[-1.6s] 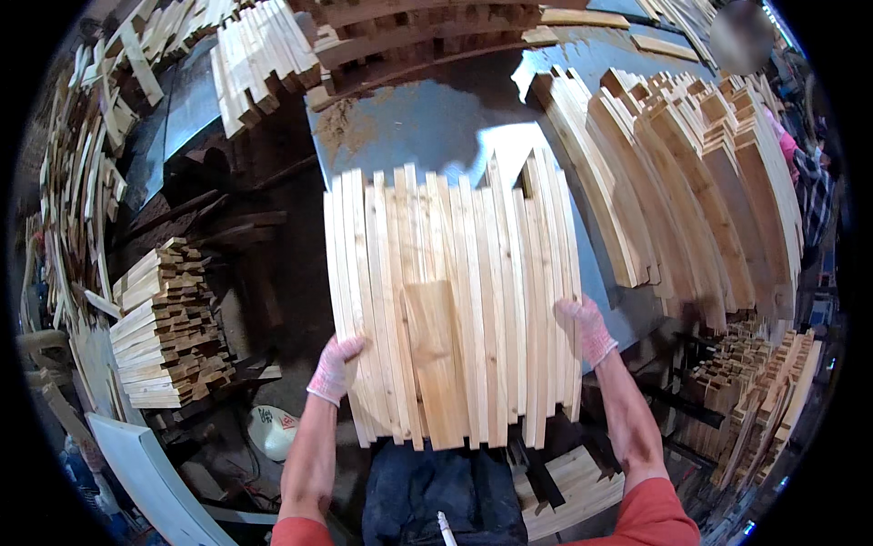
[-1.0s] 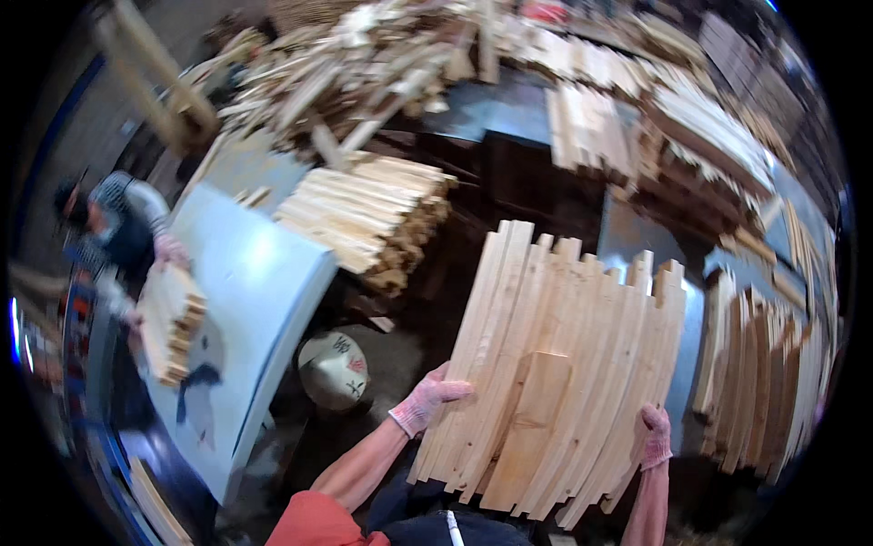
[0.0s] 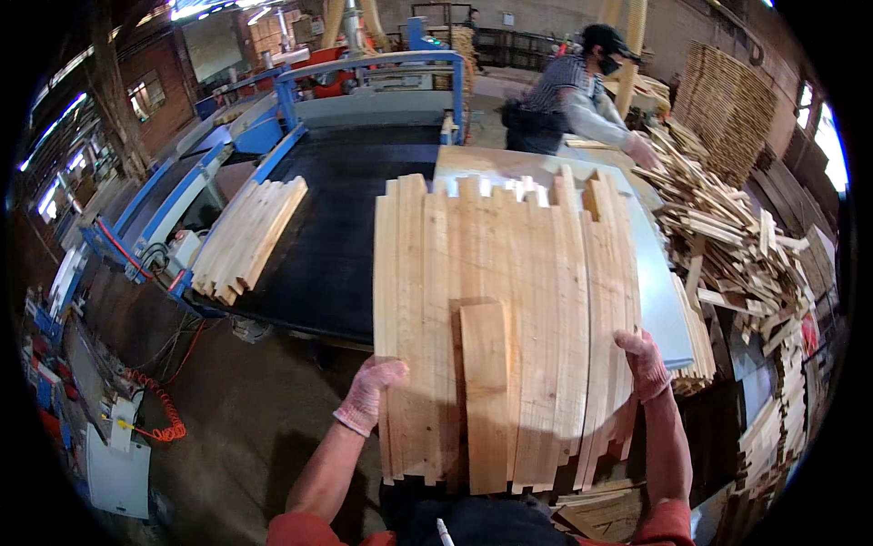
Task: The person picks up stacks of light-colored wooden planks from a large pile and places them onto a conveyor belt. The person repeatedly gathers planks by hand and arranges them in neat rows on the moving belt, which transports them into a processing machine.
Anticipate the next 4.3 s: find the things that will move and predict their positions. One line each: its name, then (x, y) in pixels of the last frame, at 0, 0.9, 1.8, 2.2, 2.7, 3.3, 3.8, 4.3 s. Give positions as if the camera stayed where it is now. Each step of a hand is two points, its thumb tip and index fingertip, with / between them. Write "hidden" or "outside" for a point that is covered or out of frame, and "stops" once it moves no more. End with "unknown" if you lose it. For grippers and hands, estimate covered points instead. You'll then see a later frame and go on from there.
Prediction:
wide bundle of pale wooden planks: (505, 328) (352, 252) (358, 239) (357, 234) (357, 234) (363, 231) (330, 241) (345, 214)
short wide wooden plank: (486, 396) (341, 285) (309, 251) (410, 235) (411, 243) (405, 241) (417, 250) (407, 225)
narrow pale wooden strip: hidden (482, 243) (482, 243) (480, 246) (474, 251) (418, 242) (438, 250) (430, 219)
left hand: (398, 369)/(410, 360) (301, 249)/(311, 260) (319, 252)/(312, 225) (417, 225)/(413, 194) (419, 227)/(423, 219) (390, 239)/(390, 223) (197, 246)/(177, 234) (188, 243)/(182, 237)
right hand: (623, 338)/(610, 321) (434, 256)/(435, 260) (391, 237)/(412, 250) (467, 264)/(484, 239) (462, 268)/(470, 245) (408, 252)/(425, 240) (436, 246)/(445, 243) (428, 228)/(436, 226)

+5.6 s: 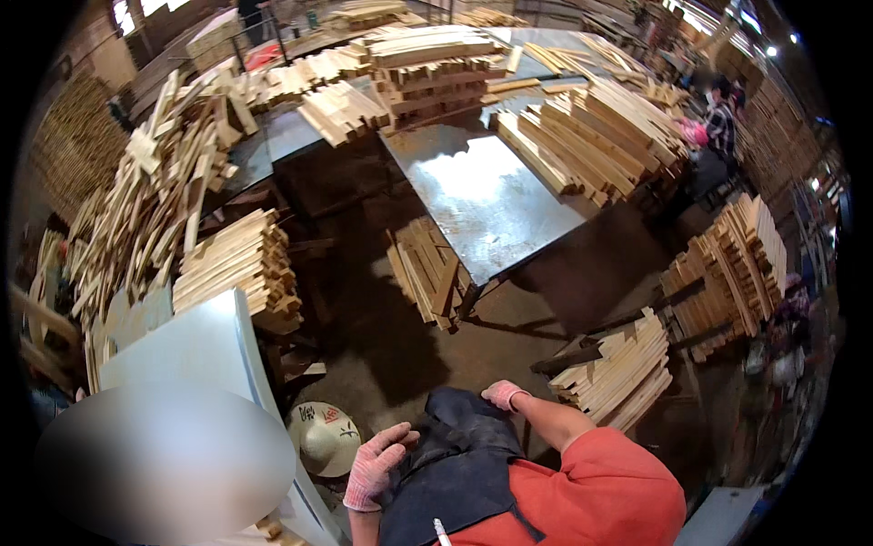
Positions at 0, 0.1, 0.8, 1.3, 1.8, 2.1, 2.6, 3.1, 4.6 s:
small bundle of pale wooden planks: (341, 112) (341, 112) (341, 112) (338, 108) (342, 116) (338, 127) (310, 149) (230, 198) outside
small batch of pale wooden strips: (209, 509) (209, 509) (209, 509) (209, 509) (209, 509) (209, 509) (209, 509) (209, 509) outside
left hand: (401, 447)/(406, 429) (392, 421)/(398, 406) (322, 235)/(329, 234) (325, 172)/(324, 179) (339, 132)/(332, 137) (326, 135)/(311, 143) (305, 150)/(288, 155) (242, 210)/(214, 225) outside
right hand: (485, 397)/(491, 400) (487, 397)/(491, 398) (428, 283)/(428, 282) (358, 123)/(371, 116) (368, 102)/(379, 106) (356, 110)/(367, 123) (341, 136)/(344, 149) (251, 162)/(257, 172) (224, 525)/(226, 514)

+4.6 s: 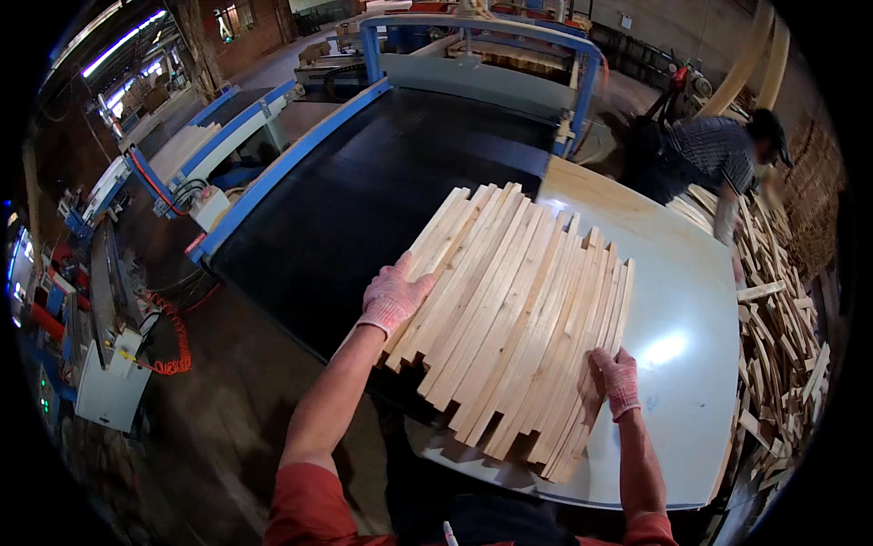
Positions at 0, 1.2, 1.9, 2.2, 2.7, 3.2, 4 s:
small bundle of pale wooden planks: (457, 280) (404, 238) hidden hidden hidden hidden hidden
left hand: (431, 282)/(404, 256) (431, 301)/(446, 285) outside outside outside (696, 545)/(693, 538) unknown
right hand: (598, 349)/(599, 355) (399, 439)/(401, 439) outside outside outside outside unknown

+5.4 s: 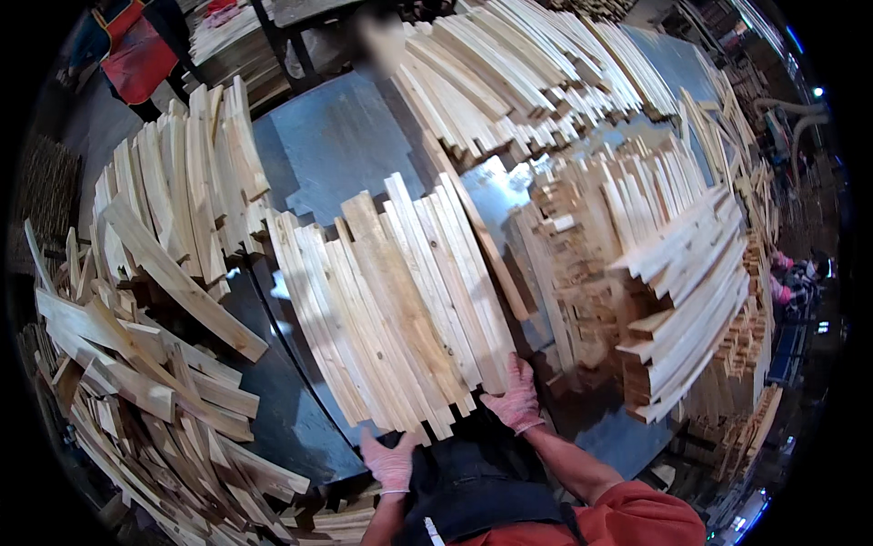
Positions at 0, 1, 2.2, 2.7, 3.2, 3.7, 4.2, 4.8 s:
broad bundle of uneven wooden planks: (389, 311) (420, 311) (398, 316) (396, 324) (403, 438) outside outside hidden
long yellowish wooden plank: (406, 300) (436, 264) hidden hidden hidden hidden hidden hidden
long brownish wooden plank: (480, 229) (465, 274) (477, 246) (475, 245) (419, 392) outside outside hidden
left hand: (408, 434)/(366, 425) (448, 372)/(423, 319) (331, 355)/(302, 343) (349, 370)/(339, 353) (395, 512)/(362, 493) outside outside outside
right hand: (484, 396)/(514, 351) (479, 316)/(494, 297) (487, 264)/(494, 270) (491, 270)/(503, 285) (523, 322)/(525, 334) (398, 523)/(397, 505) outside outside

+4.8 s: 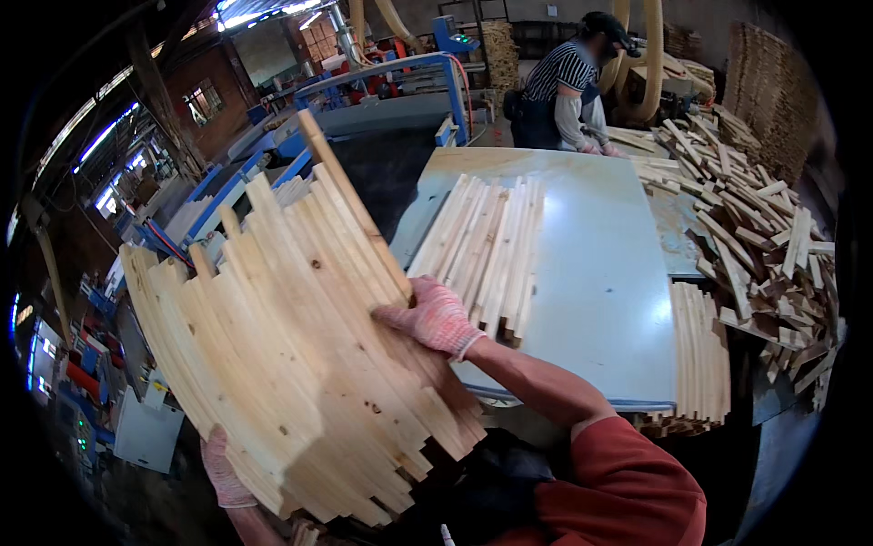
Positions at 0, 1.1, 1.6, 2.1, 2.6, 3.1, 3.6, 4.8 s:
broad bundle of uneven wooden planks: (300, 348) (370, 271) (389, 278) (380, 278) (364, 270) (355, 266) (367, 260) (371, 160)
long brownish wooden plank: (382, 253) (430, 248) (448, 243) (436, 243) (426, 238) (460, 237) (466, 242) (466, 242)
handful of wooden strips: hidden hidden (409, 263) (397, 271) (386, 259) (406, 270) (410, 267) (416, 261)
left hand: (215, 434)/(218, 408) (300, 226)/(310, 227) (322, 236)/(329, 241) (332, 247)/(335, 231) (362, 265)/(364, 240) (362, 265)/(364, 241) (336, 253)/(337, 228) (227, 285)/(239, 289)
right hand: (377, 314)/(399, 304) (405, 250)/(424, 271) (412, 242)/(435, 258) (391, 239)/(424, 245) (374, 235)/(396, 219) (392, 244)/(408, 224) (381, 251)/(398, 232) (410, 275)/(423, 250)

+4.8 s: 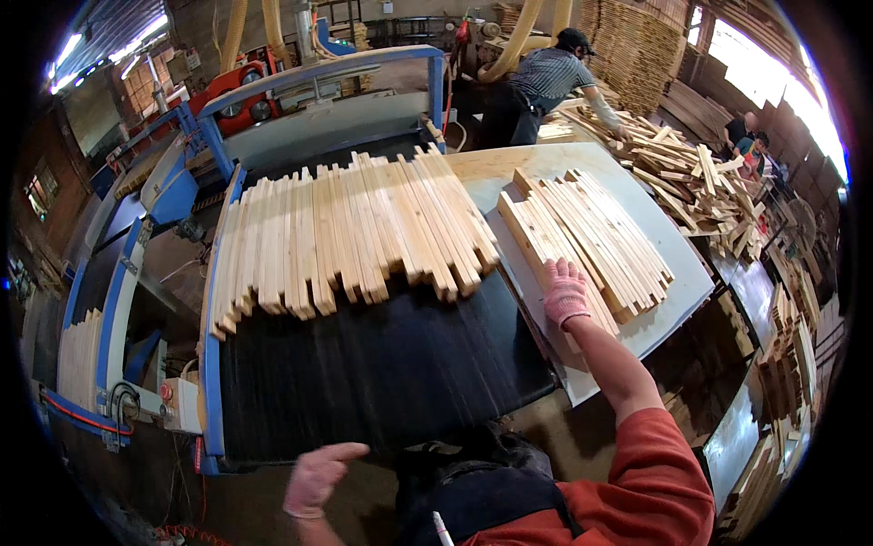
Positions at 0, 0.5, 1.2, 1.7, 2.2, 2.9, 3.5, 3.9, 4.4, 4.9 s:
left hand: (336, 459)/(352, 448) (465, 462)/(478, 460) (646, 435)/(644, 442) (690, 445)/(683, 450) (716, 405)/(712, 411) (732, 428)/(723, 434) (750, 486)/(741, 491) unknown
right hand: (551, 289)/(549, 260) (512, 393)/(507, 364) (603, 480)/(600, 480) (594, 510)/(594, 508) (670, 478)/(670, 477) (675, 494)/(668, 497) (727, 515)/(723, 517) unknown

